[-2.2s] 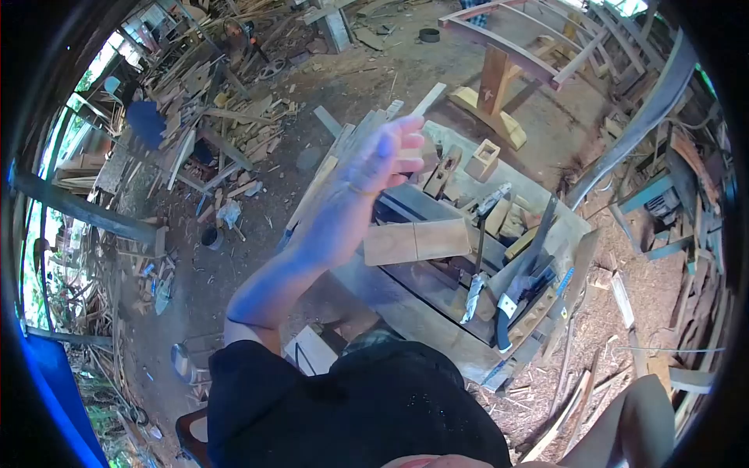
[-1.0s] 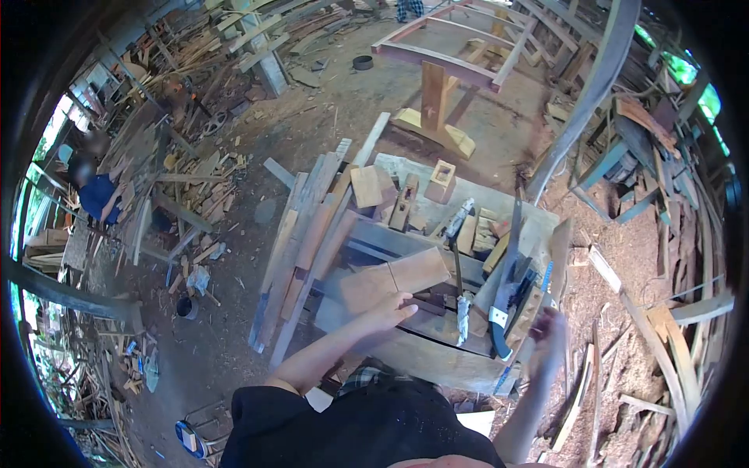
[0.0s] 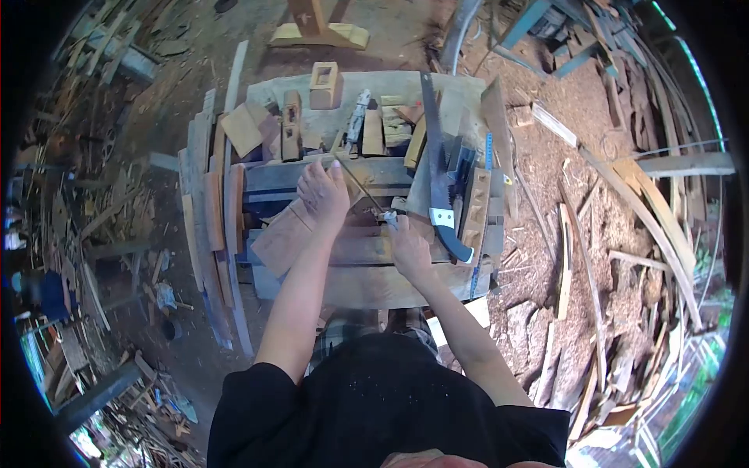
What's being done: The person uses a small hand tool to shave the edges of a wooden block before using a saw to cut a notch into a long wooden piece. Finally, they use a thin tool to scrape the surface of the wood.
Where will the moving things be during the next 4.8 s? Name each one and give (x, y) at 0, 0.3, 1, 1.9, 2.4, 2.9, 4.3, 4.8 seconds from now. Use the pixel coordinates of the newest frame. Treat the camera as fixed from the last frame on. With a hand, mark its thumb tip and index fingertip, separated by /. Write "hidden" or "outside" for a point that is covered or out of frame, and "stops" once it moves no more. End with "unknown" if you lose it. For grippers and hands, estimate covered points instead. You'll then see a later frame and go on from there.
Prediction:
thin metal file with wrapped handle: (374, 202) (380, 207) (365, 194) (362, 190) (354, 183) (368, 198) (374, 203) (363, 195)
right hand: (395, 232)/(400, 227) (398, 233)/(404, 224) (383, 212)/(387, 213) (384, 212)/(387, 214) (373, 204)/(380, 205) (382, 213)/(387, 213) (390, 219)/(393, 218) (386, 219)/(388, 217)

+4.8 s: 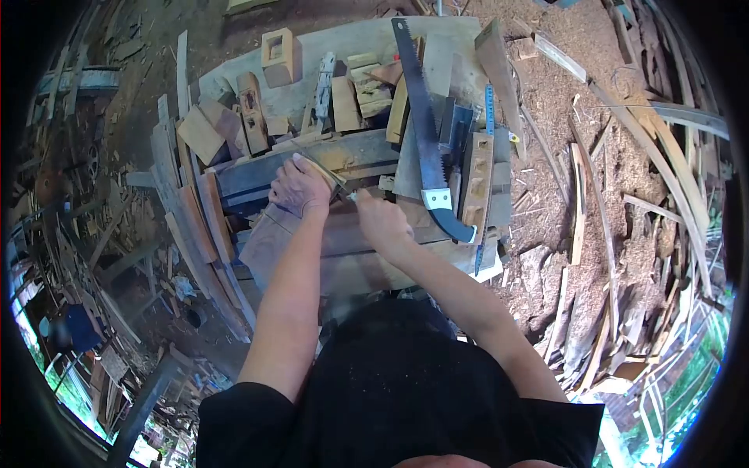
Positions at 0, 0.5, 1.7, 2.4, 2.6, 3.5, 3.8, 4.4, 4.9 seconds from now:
thin metal file with wrapped handle: (342, 187) (341, 182) (346, 189) (341, 186) (343, 187) (328, 174) (335, 178) (350, 192) (331, 176)
right hand: (371, 212)/(373, 210) (364, 202)/(367, 198) (369, 208)/(371, 206) (365, 206)/(366, 202) (363, 206)/(365, 203) (356, 199)/(358, 197) (363, 205)/(364, 200) (368, 208)/(370, 206) (359, 203)/(361, 201)

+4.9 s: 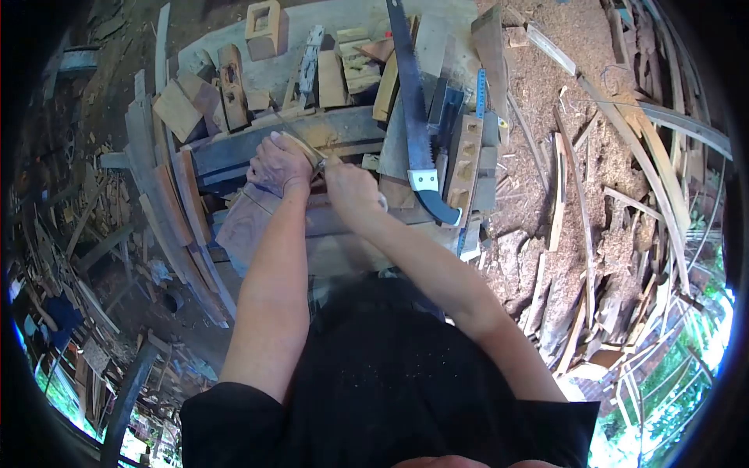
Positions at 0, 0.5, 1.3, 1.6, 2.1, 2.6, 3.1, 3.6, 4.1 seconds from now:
thin metal file with wrapped handle: (314, 153) (330, 167) (332, 170) (341, 176) (313, 150) (344, 178) (347, 182) (332, 164) (347, 176)
right hand: (343, 182)/(345, 180) (352, 188)/(354, 184) (356, 187)/(358, 185) (360, 189)/(361, 188) (343, 179)/(345, 176) (365, 194)/(367, 191) (370, 204)/(373, 201) (356, 188)/(358, 185) (365, 191)/(366, 189)

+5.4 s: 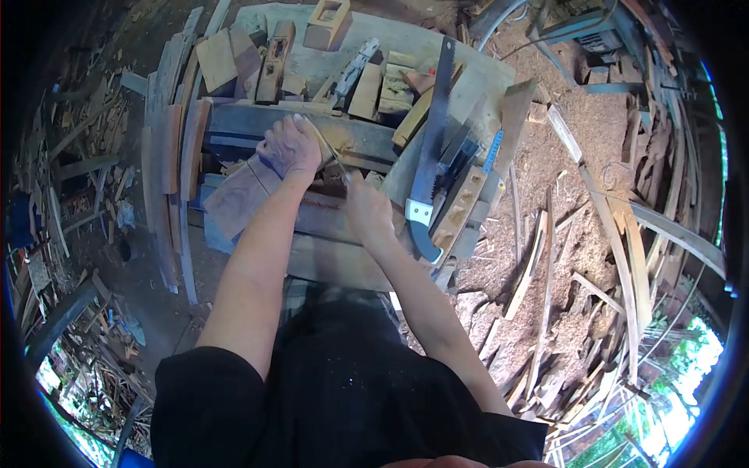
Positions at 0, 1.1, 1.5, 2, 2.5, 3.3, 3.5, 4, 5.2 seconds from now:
thin metal file with wrapped handle: (341, 167) (346, 173) (345, 174) (350, 175) (327, 143) (334, 153) (327, 140) (342, 167) (421, 200)
left hand: (299, 118)/(293, 122) (298, 118)/(294, 123) (299, 118)/(294, 121) (298, 118)/(293, 124) (300, 120)/(294, 124) (302, 115)/(298, 121) (303, 116)/(297, 122) (301, 116)/(295, 123) (318, 126)/(308, 120)
right hand: (353, 187)/(357, 183) (359, 193)/(362, 192) (357, 196)/(362, 196) (366, 205)/(371, 204) (348, 178)/(351, 175) (354, 185)/(358, 177) (346, 176)/(350, 169) (357, 194)/(359, 187) (425, 239)/(433, 237)

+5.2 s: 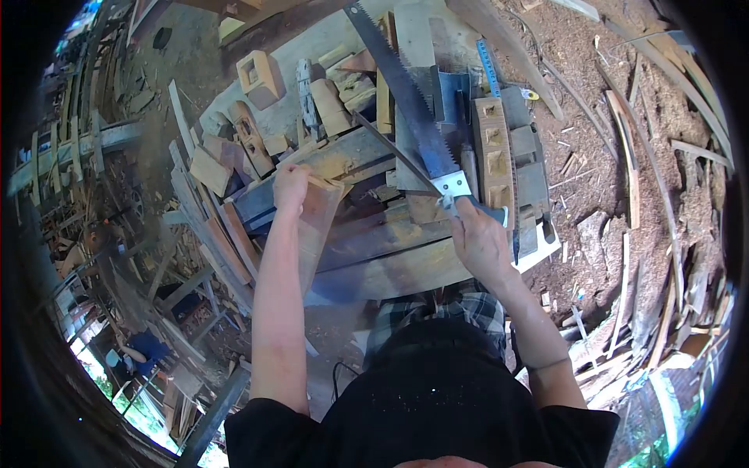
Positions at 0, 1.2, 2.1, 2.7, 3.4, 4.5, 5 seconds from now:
flat rectangular wooden block: (308, 232) (306, 247) (319, 263) (333, 262) stops
thin metal file with wrapped handle: (426, 180) (351, 205) (382, 207) (362, 225) (365, 213) (390, 212) (368, 228)
long notched wooden piece: hidden hidden (304, 223) (299, 239) (274, 237) (250, 154) (253, 146)
left hand: (308, 168)/(300, 168) (287, 185)/(298, 193) (353, 227)/(327, 216) (333, 235)/(301, 212) (291, 240)/(272, 227) (279, 176)/(257, 160) (263, 156)/(230, 148)
right hand: (456, 218)/(463, 212) (381, 226)/(380, 217) (415, 231)/(424, 227) (382, 267)/(391, 248) (375, 254)/(389, 236) (393, 252)/(407, 234) (378, 269)/(388, 253)

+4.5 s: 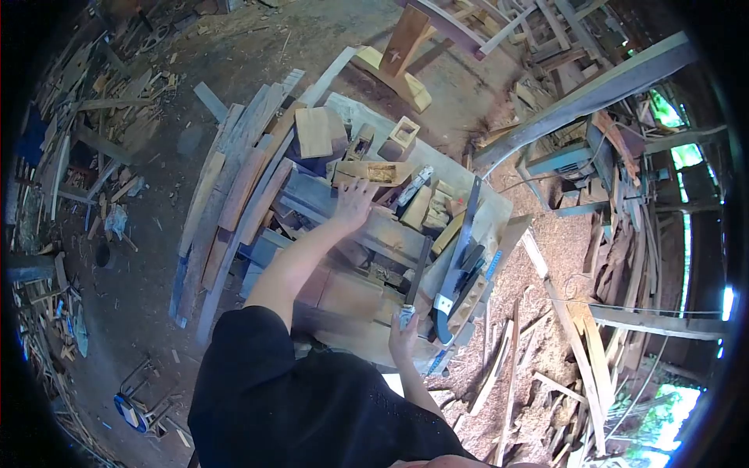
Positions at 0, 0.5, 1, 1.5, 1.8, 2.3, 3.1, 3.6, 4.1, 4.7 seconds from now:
flat rectangular wooden block: (325, 288) (325, 288) (325, 288) (325, 288) (325, 288) (323, 280) (315, 240) stops
thin metal file with wrapped handle: (413, 292) (404, 291) (405, 297) (384, 281) (393, 283) (417, 300) (395, 250) (384, 245) stops
long notched wooden piece: (371, 174) (370, 170) (314, 183) (226, 186) stops
left hand: (368, 207)/(374, 184) (368, 183)/(363, 153) (320, 201)/(299, 176) (233, 203)/(204, 190) (318, 283)/(311, 238) (355, 312)/(373, 272) (363, 250)/(357, 203) (366, 201)/(351, 197) stops
right hand: (395, 316)/(407, 312) (387, 318)/(398, 314) (389, 325)/(400, 320) (375, 313)/(385, 310) (379, 314)/(389, 309) (406, 327)/(415, 321) (399, 276)/(403, 269) (392, 268)/(394, 263) stops

